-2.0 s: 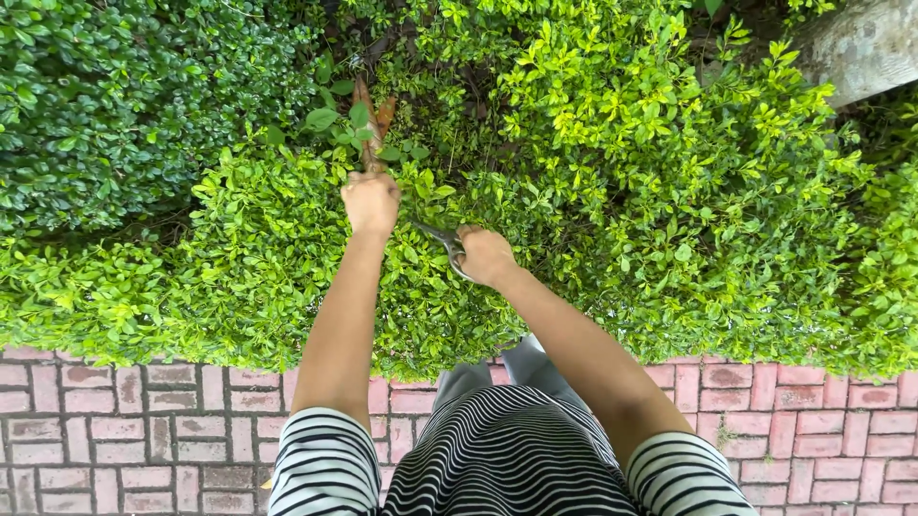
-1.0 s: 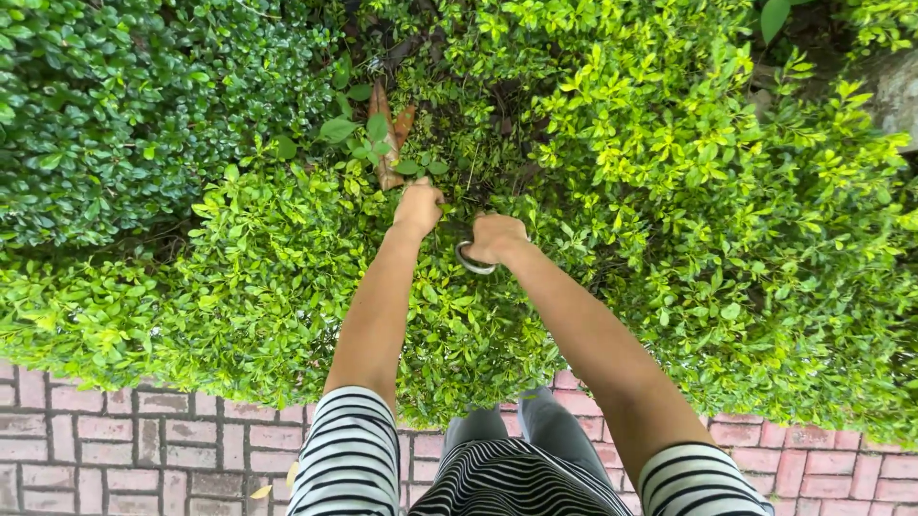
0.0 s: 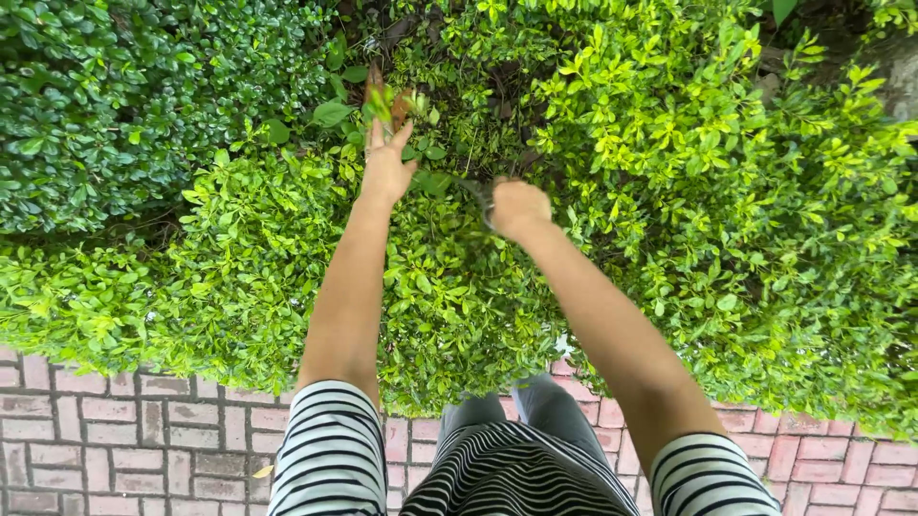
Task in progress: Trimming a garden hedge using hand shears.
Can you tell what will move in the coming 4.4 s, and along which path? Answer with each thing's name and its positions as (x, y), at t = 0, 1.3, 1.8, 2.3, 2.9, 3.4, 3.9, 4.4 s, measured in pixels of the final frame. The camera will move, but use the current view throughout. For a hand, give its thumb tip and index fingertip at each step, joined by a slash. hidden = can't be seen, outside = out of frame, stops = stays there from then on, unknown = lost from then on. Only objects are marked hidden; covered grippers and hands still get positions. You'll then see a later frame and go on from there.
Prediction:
metal hand shears: (485, 198) (457, 309) (490, 316) (474, 319) (563, 351) (542, 323) (583, 387) (575, 363)
left hand: (413, 163)/(411, 123) (427, 282)/(425, 280) (416, 262)/(418, 243) (445, 277)/(444, 272) (499, 313)/(500, 292) (506, 303)/(508, 301) (518, 336)/(523, 328) (527, 324)/(526, 322)
right hand: (502, 209)/(504, 196) (475, 335)/(474, 301) (497, 345)/(503, 314) (479, 341)/(485, 310) (564, 382)/(583, 346) (560, 341)/(559, 319) (577, 415)/(604, 380) (586, 387)/(594, 358)

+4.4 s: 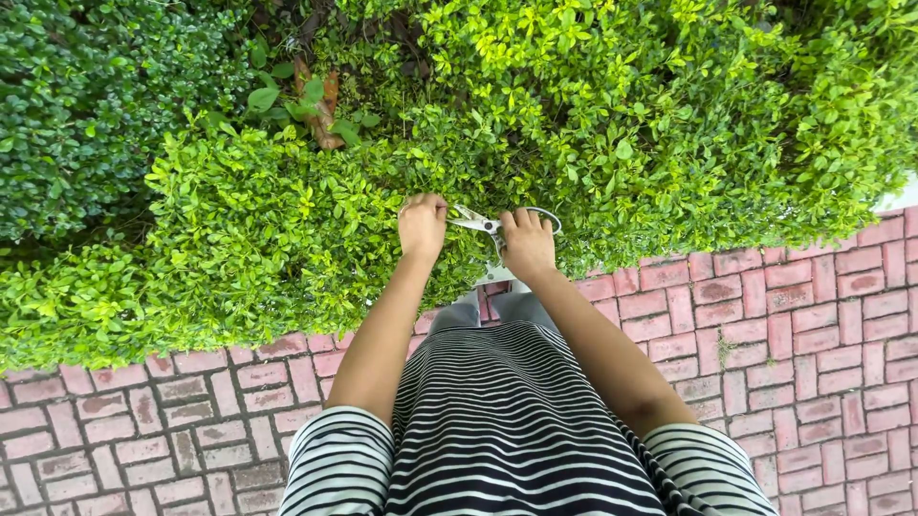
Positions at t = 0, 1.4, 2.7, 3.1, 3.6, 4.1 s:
metal hand shears: (491, 226) (417, 253) (690, 223) (683, 227) (618, 236) (609, 233)
left hand: (442, 207)/(440, 206) (374, 243)/(374, 237) (503, 282)/(497, 287) (516, 255)/(541, 245) (530, 226)/(555, 210) (537, 225)/(563, 212)
right hand: (507, 247)/(505, 217) (436, 272)/(427, 240) (676, 249)/(703, 223) (685, 259)/(700, 225) (629, 268)/(630, 221) (628, 254)/(625, 224)

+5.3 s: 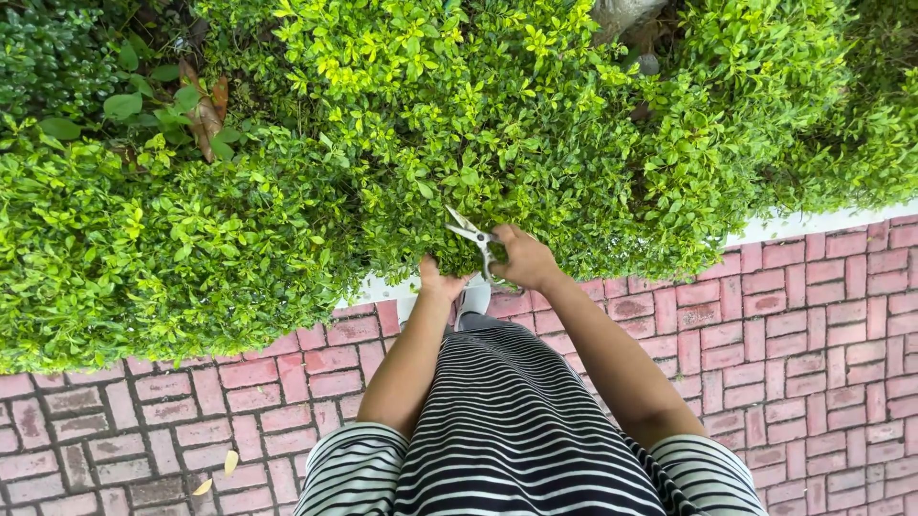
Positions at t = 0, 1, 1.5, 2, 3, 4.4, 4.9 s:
metal hand shears: (482, 239) (514, 198) (552, 242) (519, 240) (507, 241) (501, 206) (485, 200)
left hand: (433, 244)/(455, 233) (417, 265)/(443, 253) (442, 248)/(472, 229) (447, 239)/(476, 223) (440, 244)/(467, 228) (439, 240)/(460, 222) (439, 250)/(463, 229)
right hand: (495, 262)/(495, 231) (525, 225)/(524, 198) (546, 270)/(559, 235) (535, 263)/(533, 235) (524, 262)/(521, 230) (522, 223)/(517, 195) (510, 220)/(502, 192)

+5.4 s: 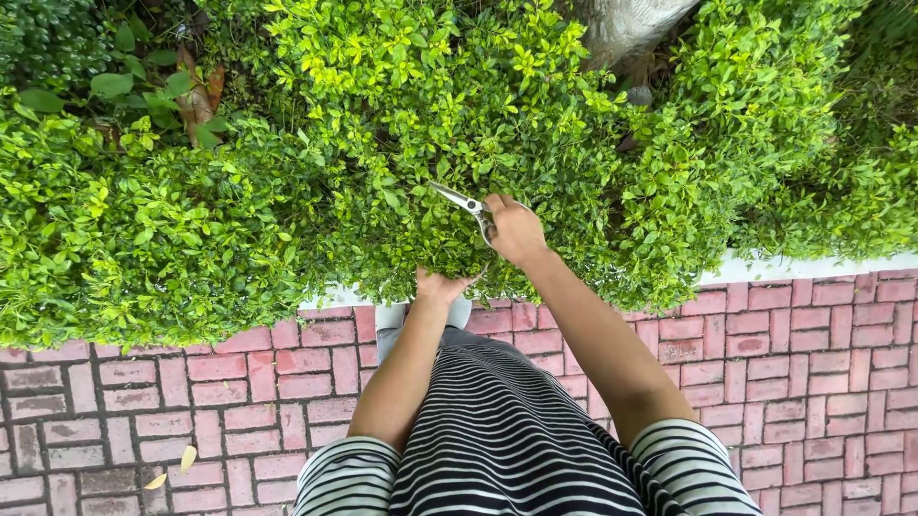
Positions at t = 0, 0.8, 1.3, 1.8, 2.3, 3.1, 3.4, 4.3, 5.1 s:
metal hand shears: (475, 206) (480, 200) (486, 159) (477, 153) (469, 151) (459, 162) (469, 150) (482, 114) (421, 77)
left hand: (426, 255)/(453, 237) (425, 261)/(456, 244) (435, 263)/(460, 252) (440, 257)/(463, 247) (434, 246)/(434, 258) (414, 142)/(412, 133) (428, 129)/(427, 120) (460, 88)/(466, 90) (373, 61)/(375, 54)
right hand: (494, 230)/(490, 205) (490, 231)/(492, 199) (484, 193)/(505, 156) (491, 182)/(492, 159) (489, 175)/(486, 150) (480, 178)/(476, 156) (476, 182)/(486, 148) (485, 145)/(499, 110) (432, 114)/(436, 68)

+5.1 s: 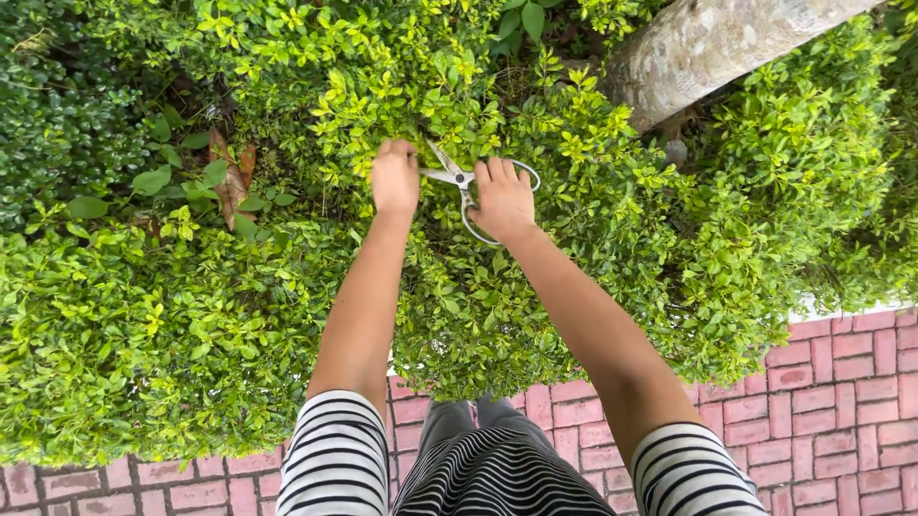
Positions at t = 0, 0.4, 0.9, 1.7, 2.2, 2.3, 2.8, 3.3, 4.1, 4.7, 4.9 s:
metal hand shears: (462, 179) (441, 175) (417, 179) (454, 179) (433, 161) (416, 150) (409, 146) (405, 142) (414, 192) (370, 182) (413, 194)
left hand: (409, 159)/(411, 152) (412, 162)/(410, 158) (378, 166)/(378, 161) (411, 99)/(332, 46) (376, 118)/(374, 112) (378, 118)/(375, 107) (383, 131)/(389, 128) (381, 130)/(382, 125) (316, 166)/(350, 127) (330, 177)/(337, 173) (299, 163)/(306, 122)
right hand: (474, 213)/(478, 171) (466, 196)/(460, 171) (433, 211)/(434, 166) (465, 212)/(472, 174) (438, 195)/(452, 151) (422, 187)/(438, 139) (424, 174)/(427, 140) (429, 162)/(419, 133) (432, 223)/(430, 177) (398, 194)/(390, 180) (440, 216)/(431, 184)

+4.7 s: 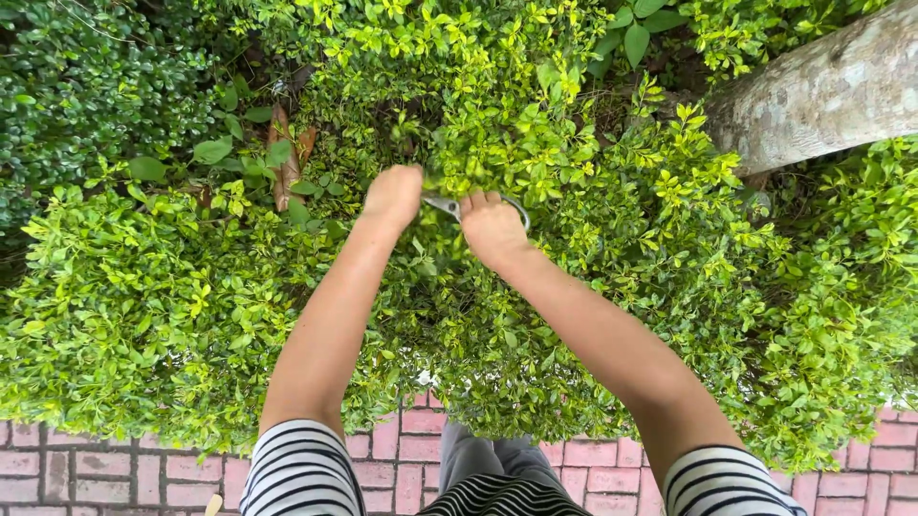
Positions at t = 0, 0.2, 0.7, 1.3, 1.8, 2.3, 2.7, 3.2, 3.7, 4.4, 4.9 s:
metal hand shears: (453, 206) (502, 230) (532, 181) (500, 266) (510, 272) (506, 258) (482, 288) (540, 260) (544, 233) (564, 212) (567, 191)
left hand: (409, 191)/(415, 187) (385, 176)/(401, 135) (479, 151)/(475, 151) (428, 222)/(432, 220) (436, 229)/(438, 219) (460, 235)/(454, 235) (417, 264)/(408, 259) (452, 223)/(450, 201) (514, 191)/(513, 188) (529, 188)/(529, 186) (536, 169)/(539, 160)
right hand: (481, 224)/(474, 206) (526, 258)/(524, 223) (550, 210)/(556, 177) (517, 293)/(519, 254) (525, 302)/(530, 265) (530, 275)/(526, 253) (502, 312)/(500, 276) (548, 292)/(559, 262) (557, 264)/(563, 236) (581, 237)/(585, 208) (566, 227)/(592, 182)

